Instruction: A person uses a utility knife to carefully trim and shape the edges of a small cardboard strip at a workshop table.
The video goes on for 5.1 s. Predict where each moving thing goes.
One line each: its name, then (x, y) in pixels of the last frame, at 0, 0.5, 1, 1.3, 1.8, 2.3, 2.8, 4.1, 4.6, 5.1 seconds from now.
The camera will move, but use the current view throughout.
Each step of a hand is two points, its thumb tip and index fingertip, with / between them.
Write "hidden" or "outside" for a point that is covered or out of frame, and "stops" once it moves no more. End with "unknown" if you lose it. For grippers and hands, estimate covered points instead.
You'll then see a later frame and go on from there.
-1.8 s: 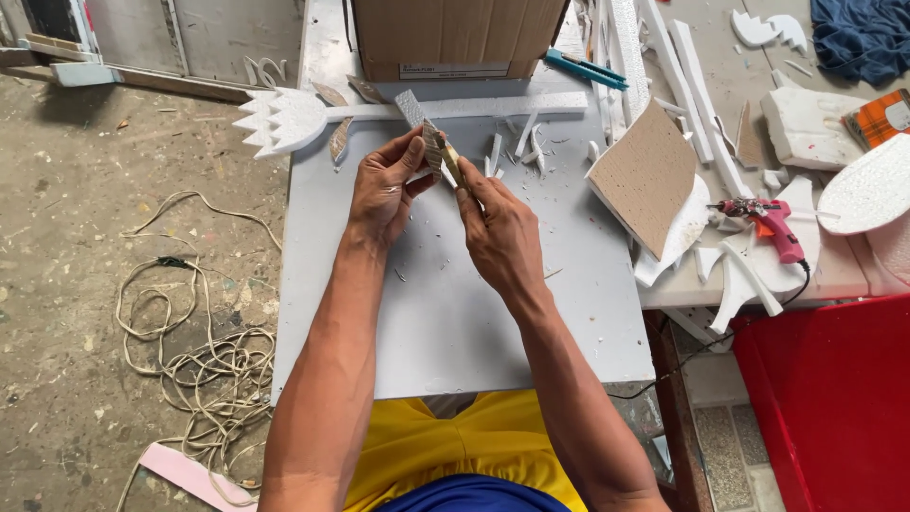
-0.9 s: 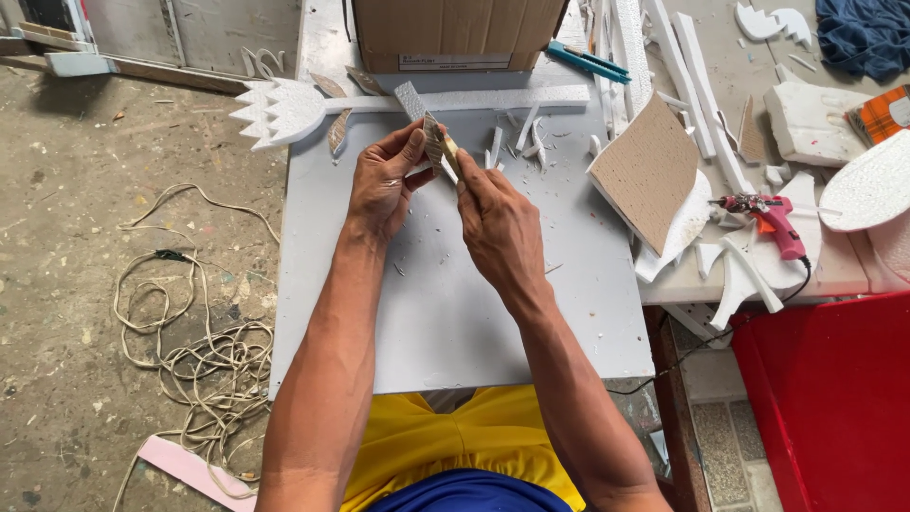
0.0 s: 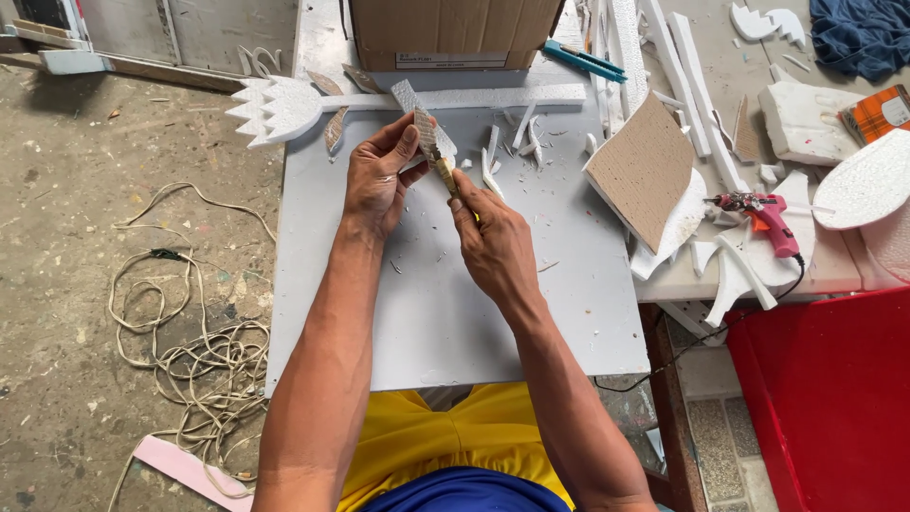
worn yellowish utility knife: (445, 174) (455, 164) (453, 154) (451, 157) (452, 174) (483, 143) (506, 122) (445, 161) (441, 164) (438, 168)
small leaf-shaped cardboard and foam piece: (425, 135) (428, 137) (433, 143) (431, 143) (433, 141) (440, 146) (438, 165) (418, 130) stops
left hand: (417, 129)/(419, 111) (421, 127)/(425, 113) (425, 130)/(430, 116) (424, 131)/(429, 115) (425, 130)/(428, 115) (434, 135)/(435, 119) (443, 143)/(448, 149) (416, 127)/(411, 124) stops
right hand: (458, 203)/(452, 169) (462, 190)/(462, 159) (464, 181)/(459, 148) (464, 186)/(458, 154) (462, 194)/(456, 164) (459, 168)/(480, 148) (497, 149)/(496, 136) (450, 184)/(451, 163) (447, 187)/(447, 167) (445, 190)/(444, 174)

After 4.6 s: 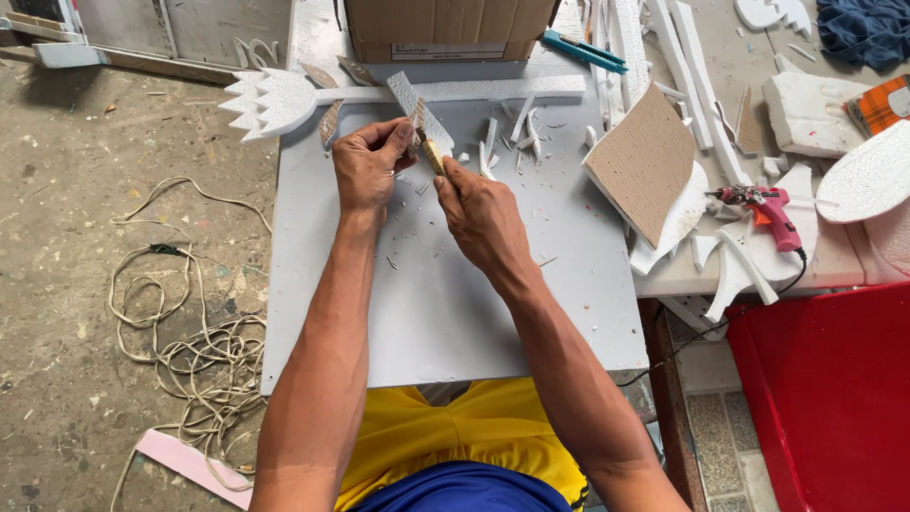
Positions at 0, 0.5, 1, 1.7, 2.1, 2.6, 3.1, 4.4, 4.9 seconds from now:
worn yellowish utility knife: (435, 158) (432, 162) (432, 159) (427, 161) (426, 164) (434, 157) (437, 154) (443, 150) (490, 128)
small leaf-shaped cardboard and foam piece: (417, 124) (416, 124) (410, 122) (411, 121) (413, 121) (406, 122) (414, 120) (413, 117) (466, 135)
left hand: (413, 123)/(407, 119) (411, 122)/(406, 119) (410, 120)/(403, 120) (414, 123)/(406, 121) (410, 123)/(403, 121) (402, 119)/(396, 118) (408, 120)/(405, 117) (408, 116)/(403, 114) (460, 137)/(456, 130)
right hand: (441, 181)/(441, 161) (439, 185)/(439, 168) (439, 181)/(438, 158) (429, 183)/(430, 164) (432, 193)/(434, 171) (443, 186)/(442, 160) (447, 175)/(442, 158) (451, 173)/(449, 158) (460, 146)/(482, 143)

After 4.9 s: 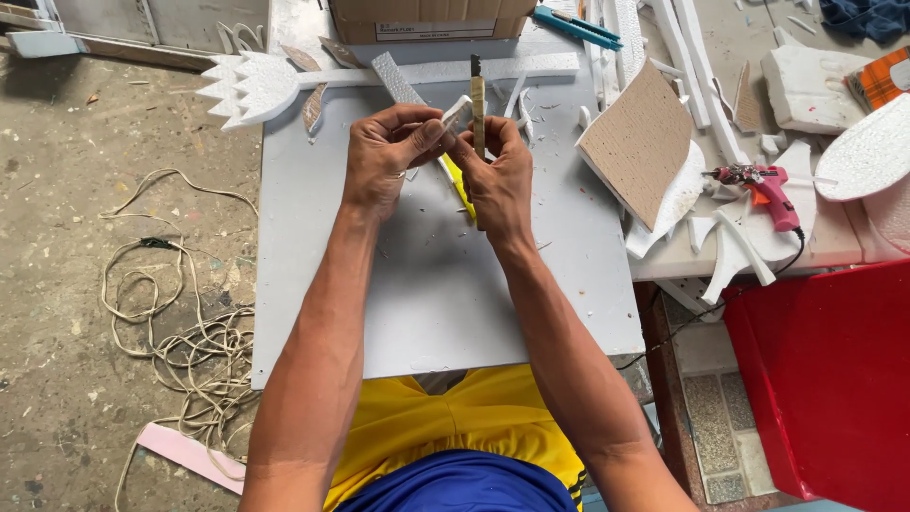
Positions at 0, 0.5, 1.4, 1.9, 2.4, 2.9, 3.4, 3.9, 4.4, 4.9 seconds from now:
worn yellowish utility knife: (478, 111) (478, 112) (425, 143) (424, 141) (427, 140) (425, 140) (424, 138) (419, 144) (414, 143) (436, 131)
small leaf-shaped cardboard and foam piece: (454, 118) (450, 123) (403, 113) (406, 111) (408, 111) (407, 111) (397, 113) stops
left hand: (446, 121)/(443, 113) (444, 118)/(442, 117) (395, 110)/(393, 104) (401, 111)/(396, 102) (404, 111)/(399, 103) (400, 110)/(400, 102) (392, 108)/(386, 102) (397, 110)/(395, 105) (394, 111)/(391, 104) (388, 110)/(387, 105)
right hand: (447, 130)/(470, 127) (437, 145)/(468, 124) (428, 169)/(432, 137) (427, 171)/(428, 136) (430, 168)/(431, 133) (431, 170)/(432, 135) (433, 169)/(432, 136) (428, 172)/(425, 139) (421, 174)/(421, 139) (440, 164)/(446, 124)

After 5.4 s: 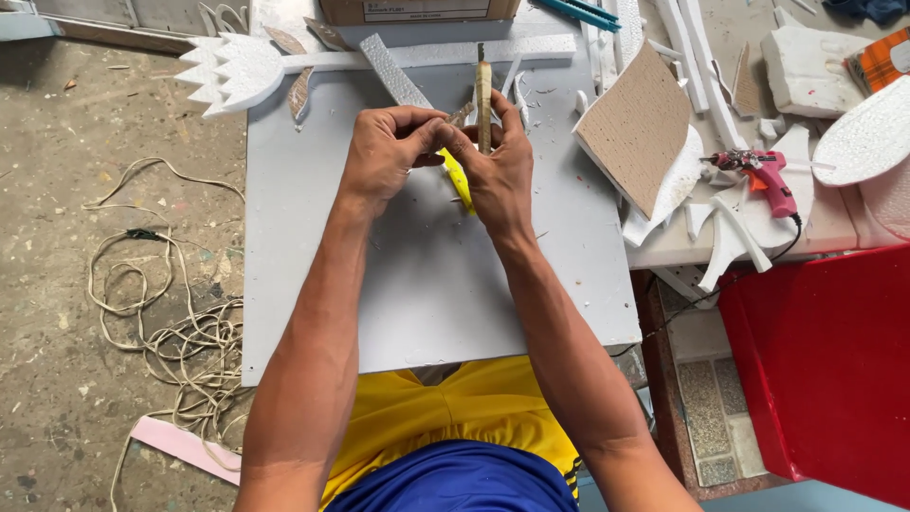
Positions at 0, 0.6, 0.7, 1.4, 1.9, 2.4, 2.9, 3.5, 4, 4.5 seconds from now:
worn yellowish utility knife: (483, 102) (469, 104) (464, 108) (488, 95) (447, 103) (406, 131) (406, 131) (406, 132) (409, 133) (415, 126)
small leaf-shaped cardboard and foam piece: (455, 119) (436, 124) (430, 128) (435, 128) (395, 93) (374, 98) stops
left hand: (448, 122)/(454, 118) (438, 106)/(420, 102) (439, 109)/(430, 100) (425, 93)/(436, 95) (371, 80)/(376, 75) (357, 75)/(359, 63) (353, 75)/(357, 63) (361, 76)/(363, 67) (363, 77)/(365, 71) (357, 75)/(358, 68)
right hand: (441, 128)/(477, 89) (440, 130)/(471, 96) (437, 131)/(465, 98) (462, 123)/(486, 95) (448, 134)/(448, 105) (417, 157)/(416, 130) (417, 159)/(415, 129) (416, 159)/(415, 130) (420, 162)/(420, 136) (429, 160)/(424, 124)

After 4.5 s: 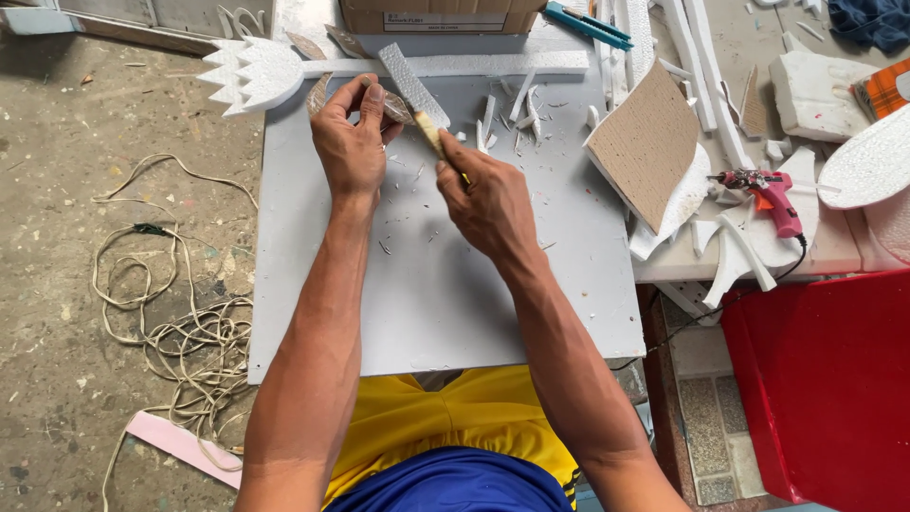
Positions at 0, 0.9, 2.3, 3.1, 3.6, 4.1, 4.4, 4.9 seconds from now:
worn yellowish utility knife: (431, 134) (414, 141) (482, 115) (481, 117) (429, 133) (430, 134) (428, 136) (433, 130)
small leaf-shaped cardboard and foam piece: (395, 108) (395, 107) (452, 139) (454, 138) (403, 108) stops
left hand: (377, 83)/(377, 76) (379, 84)/(377, 75) (449, 113)/(451, 104) (457, 119)/(449, 109) (395, 85)/(394, 78) (396, 85)/(398, 80) (398, 86)/(400, 81) (391, 85)/(390, 79)
right hand: (443, 167)/(440, 133) (432, 174)/(426, 139) (463, 140)/(466, 134) (458, 150)/(476, 127) (439, 160)/(429, 141) (438, 161)/(426, 167) (438, 160)/(431, 182) (445, 164)/(443, 130)

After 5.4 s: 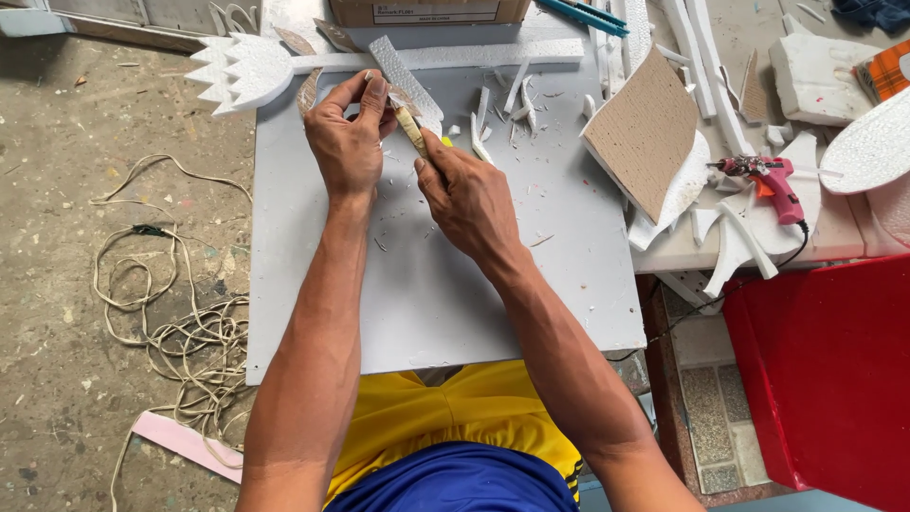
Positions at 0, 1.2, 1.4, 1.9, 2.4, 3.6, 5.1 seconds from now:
worn yellowish utility knife: (412, 132) (415, 129) (459, 113) (486, 109) (490, 109) (513, 101) (508, 107)
small leaf-shaped cardboard and foam piece: (395, 95) (395, 95) (392, 103) (421, 130) (447, 159) (436, 99) hidden
left hand: (381, 74)/(384, 74) (377, 75)/(382, 75) (373, 79)/(375, 73) (424, 100)/(421, 93) (470, 138)/(460, 138) (425, 107)/(418, 98) unknown
right hand: (423, 164)/(418, 132) (426, 163)/(424, 139) (461, 143)/(461, 116) (458, 133)/(465, 135) (464, 134)/(466, 126) (483, 119)/(481, 121) (497, 130)/(508, 123)

